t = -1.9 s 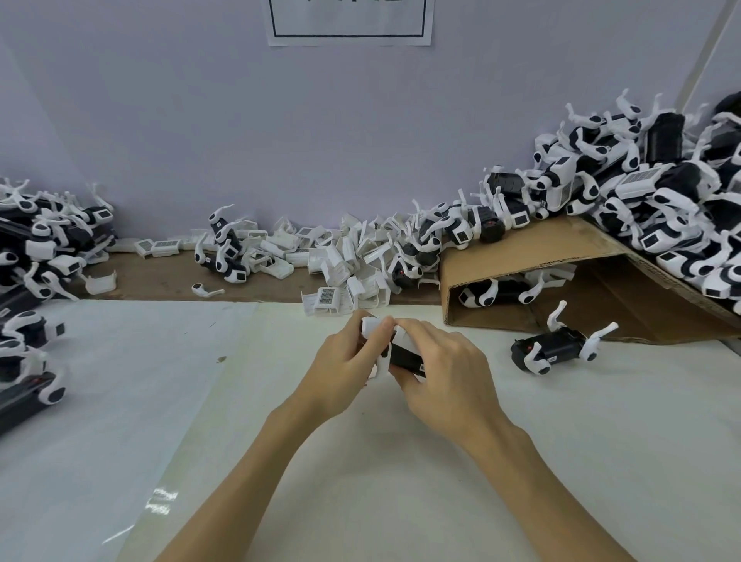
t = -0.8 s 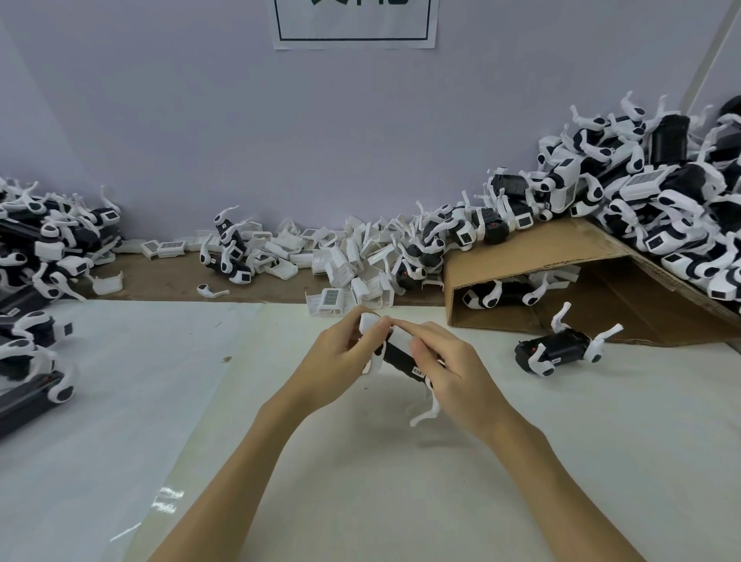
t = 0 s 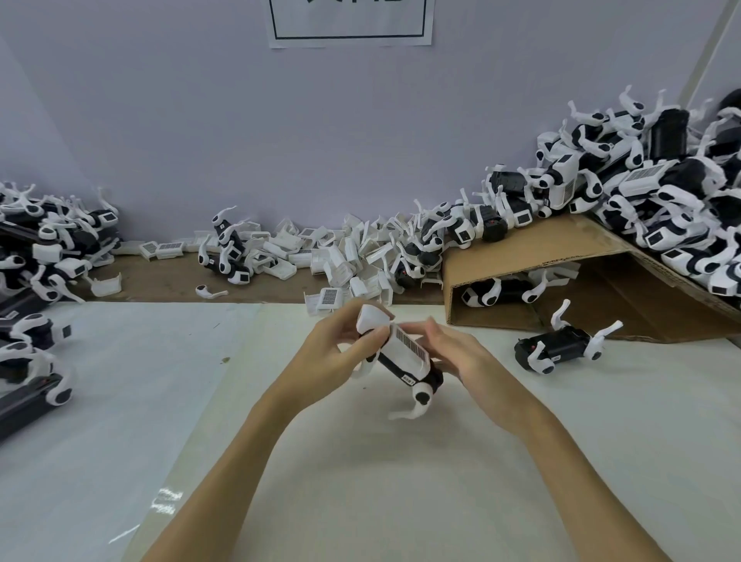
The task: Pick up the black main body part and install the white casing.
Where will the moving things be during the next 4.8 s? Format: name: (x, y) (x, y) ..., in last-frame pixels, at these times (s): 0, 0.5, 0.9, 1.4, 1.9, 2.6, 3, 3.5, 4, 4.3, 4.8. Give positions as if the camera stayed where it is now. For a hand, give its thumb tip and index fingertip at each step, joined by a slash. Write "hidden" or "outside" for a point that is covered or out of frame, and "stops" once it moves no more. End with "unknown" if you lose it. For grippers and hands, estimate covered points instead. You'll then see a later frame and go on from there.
black and white robot dog: (401, 353) (393, 338) (396, 345) (398, 335) (392, 332) (395, 347) (388, 316) (379, 333) (388, 325) (390, 329) (389, 347)
left hand: (385, 324)/(392, 325) (383, 336)/(379, 313) (394, 331)/(388, 324) (401, 325)/(386, 322) (361, 297)/(381, 312) (393, 317)/(387, 333) (352, 295)/(365, 300) (353, 304)/(348, 314) (361, 304)/(375, 314) (358, 324)/(373, 290) (395, 317)/(387, 302)
right hand: (419, 324)/(393, 342) (402, 349)/(405, 335) (406, 339)/(398, 334) (390, 367)/(404, 312) (401, 351)/(395, 312) (394, 363)/(392, 318) (407, 333)/(410, 312) (384, 362)/(412, 279) (416, 326)/(400, 322) (454, 302)/(387, 327) (382, 369)/(379, 336)

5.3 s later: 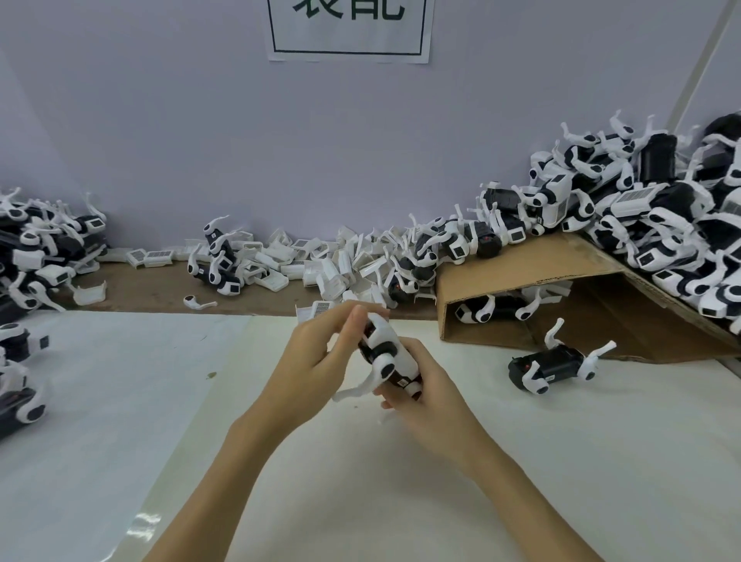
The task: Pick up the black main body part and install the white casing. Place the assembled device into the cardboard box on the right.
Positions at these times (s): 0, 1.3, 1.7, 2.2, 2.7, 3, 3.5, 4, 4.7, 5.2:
black and white robot dog: (390, 357) outside hidden hidden hidden hidden hidden hidden hidden hidden
black and white robot dog: hidden hidden hidden hidden hidden (224, 328) (359, 321) (362, 326) (375, 327) (380, 336)
black and white robot dog: hidden hidden hidden hidden (116, 298) (262, 296) stops
black and white robot dog: hidden hidden hidden hidden (30, 388) (205, 352) stops
left hand: (359, 307)/(390, 318) (310, 305)/(346, 336) (321, 325)/(333, 349) (78, 346)/(14, 329) (126, 335)/(138, 318) (239, 317)/(250, 311) (332, 297)/(355, 293) (310, 305)/(340, 315) (353, 313)/(359, 300) (328, 295)/(370, 318)
right hand: (378, 378)/(377, 349) (500, 171)/(468, 195) (372, 343)/(349, 349) (375, 341)/(347, 346) (373, 343)/(347, 348) (398, 336)/(374, 337) (372, 364)/(398, 301) (383, 342)/(393, 324) (406, 326)/(393, 334) (404, 362)/(406, 303)

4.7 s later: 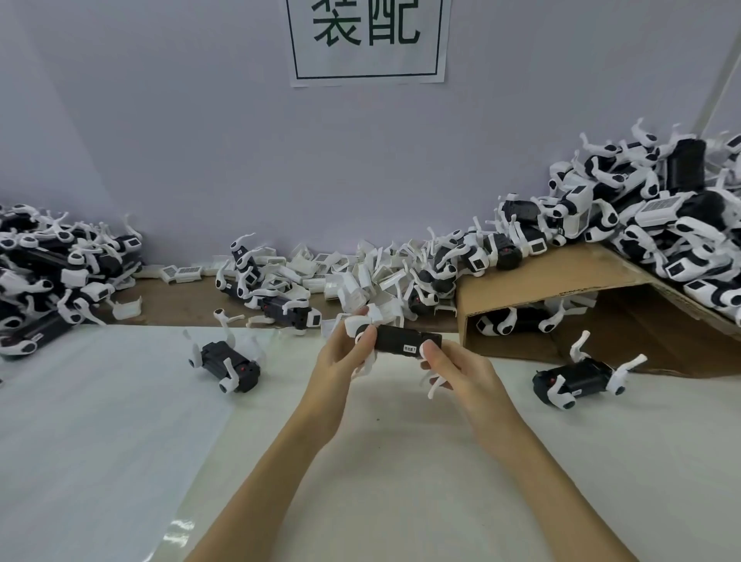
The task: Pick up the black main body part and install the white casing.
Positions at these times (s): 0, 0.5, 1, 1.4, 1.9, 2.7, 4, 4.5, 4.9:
black and white robot dog: (396, 341) (401, 349) (400, 353) (404, 351) (429, 393) (393, 339) (404, 356) (358, 383) (332, 375)
left hand: (375, 327)/(380, 313) (350, 309)/(391, 331) (379, 337)/(373, 338) (384, 331)/(377, 319) (414, 350)/(413, 331) (368, 321)/(376, 330) (393, 332)/(387, 334) (301, 310)/(341, 361) (262, 314)/(307, 358)
right hand: (427, 339)/(414, 347) (425, 375)/(427, 317) (426, 339)/(411, 349) (432, 338)/(417, 337) (425, 340)/(407, 342) (428, 334)/(413, 334) (396, 365)/(428, 315) (362, 417)/(378, 359) (386, 343)/(371, 338)

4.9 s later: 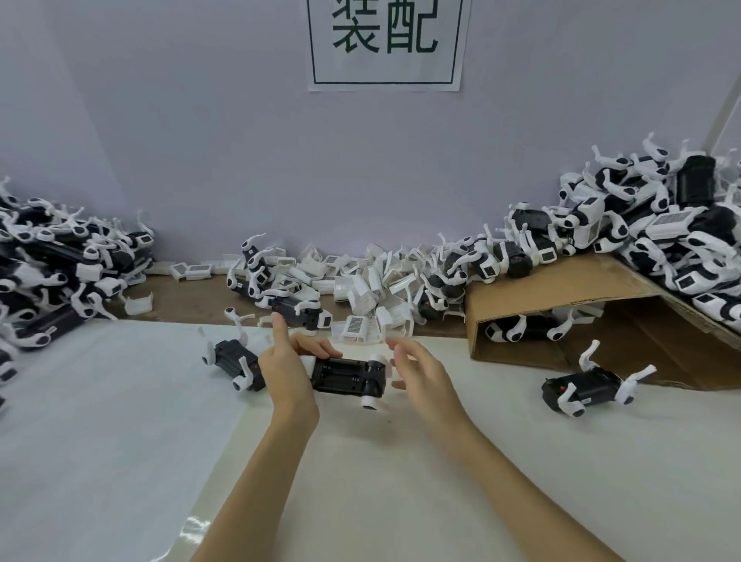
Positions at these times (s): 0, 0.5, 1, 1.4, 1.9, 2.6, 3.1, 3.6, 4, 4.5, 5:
black and white robot dog: (346, 377) (355, 368) (381, 377) (405, 386) (422, 392) (426, 394) (419, 398) (407, 392) (426, 380) stops
white casing with grille: hidden (390, 331) (447, 360) (436, 356) (478, 369) (436, 381) (418, 386) (406, 385) (434, 375) stops
left hand: (278, 314)/(322, 359) (305, 320)/(334, 343) (339, 323)/(361, 353) (371, 332)/(387, 365) (380, 329)/(399, 366) (390, 331)/(411, 370) (376, 332)/(407, 367) (368, 327)/(403, 365) (420, 344)/(421, 358) (456, 382)/(428, 350) (455, 384)/(428, 349)
right hand: (398, 347)/(384, 341) (392, 330)/(383, 324) (448, 358)/(456, 339) (444, 355)/(439, 347) (468, 336)/(461, 358) (413, 384)/(411, 351) (403, 398)/(398, 352) (404, 409)/(390, 353) (426, 394)/(425, 354) (431, 396)/(429, 366) (422, 394)/(425, 369)

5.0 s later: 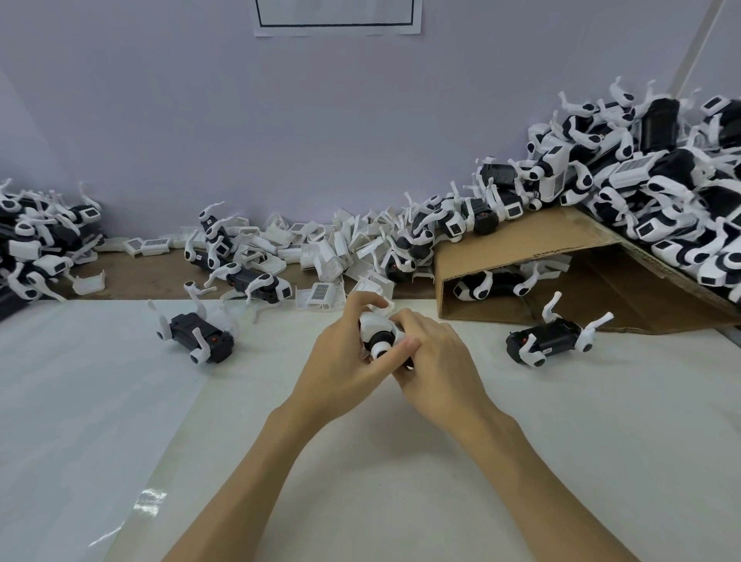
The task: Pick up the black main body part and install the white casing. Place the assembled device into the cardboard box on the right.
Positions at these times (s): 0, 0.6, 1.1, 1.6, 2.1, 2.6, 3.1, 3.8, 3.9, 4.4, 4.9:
black and white robot dog: (384, 340) (386, 331) (381, 335) (383, 334) (376, 332) (373, 335) (383, 315) outside stops
black and white robot dog: (256, 284) (256, 284) (256, 284) (256, 284) (256, 284) (256, 284) (256, 284) (256, 284) (256, 284) (263, 285) (373, 296)
white casing with grille: (399, 333) (398, 333) (392, 338) (394, 336) (388, 333) (385, 337) (382, 312) hidden hidden hidden hidden
left hand: (413, 340)/(387, 308) (385, 331)/(375, 308) (381, 337)/(375, 309) (385, 335)/(377, 310) (375, 325)/(371, 313) (375, 321)/(378, 328) (338, 287)/(361, 321) (342, 321)/(343, 336) (343, 330)/(341, 334) (304, 302)/(283, 273) (392, 311)/(378, 285)
right hand: (386, 354)/(388, 329) (381, 352)/(386, 308) (399, 341)/(400, 324) (391, 348)/(396, 330) (380, 363)/(390, 307) (377, 354)/(381, 321) (383, 341)/(387, 303) (417, 292)/(402, 290) (410, 317)/(393, 314) (402, 327)/(384, 330) (418, 304)/(413, 296)

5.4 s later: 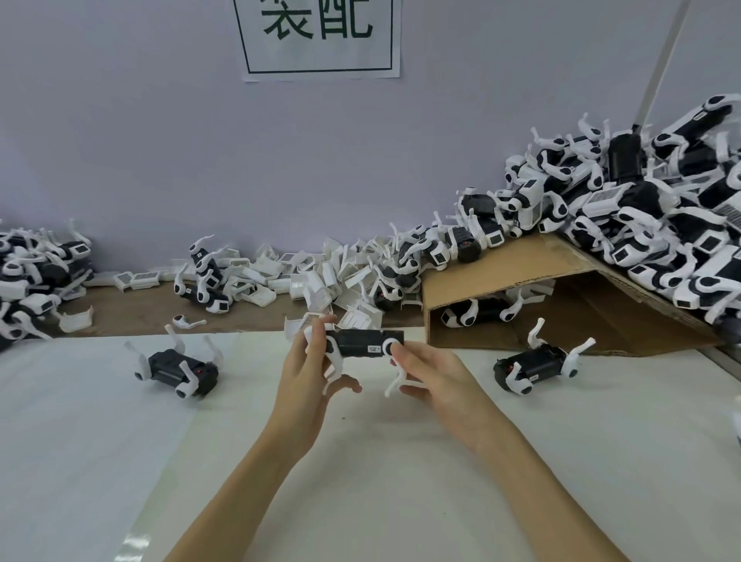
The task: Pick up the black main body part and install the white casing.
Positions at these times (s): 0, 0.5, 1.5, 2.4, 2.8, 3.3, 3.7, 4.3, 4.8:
black and white robot dog: (359, 343) (372, 344) (371, 356) (370, 359) (384, 358) (366, 358) (315, 380) (279, 372) (285, 370)
left hand: (322, 321)/(342, 318) (360, 344)/(354, 322) (340, 327)/(354, 347) (348, 328)/(374, 324) (363, 338)/(363, 335) (338, 340)/(345, 321) (269, 316)/(288, 355) (218, 335)/(263, 352) (233, 335)/(269, 348)
right hand: (395, 338)/(384, 341) (408, 332)/(398, 331) (391, 344)/(403, 316) (371, 384)/(376, 340) (389, 373)/(395, 336) (379, 380)/(385, 333) (311, 427)/(328, 357) (357, 358)/(354, 339) (368, 348)/(365, 335)

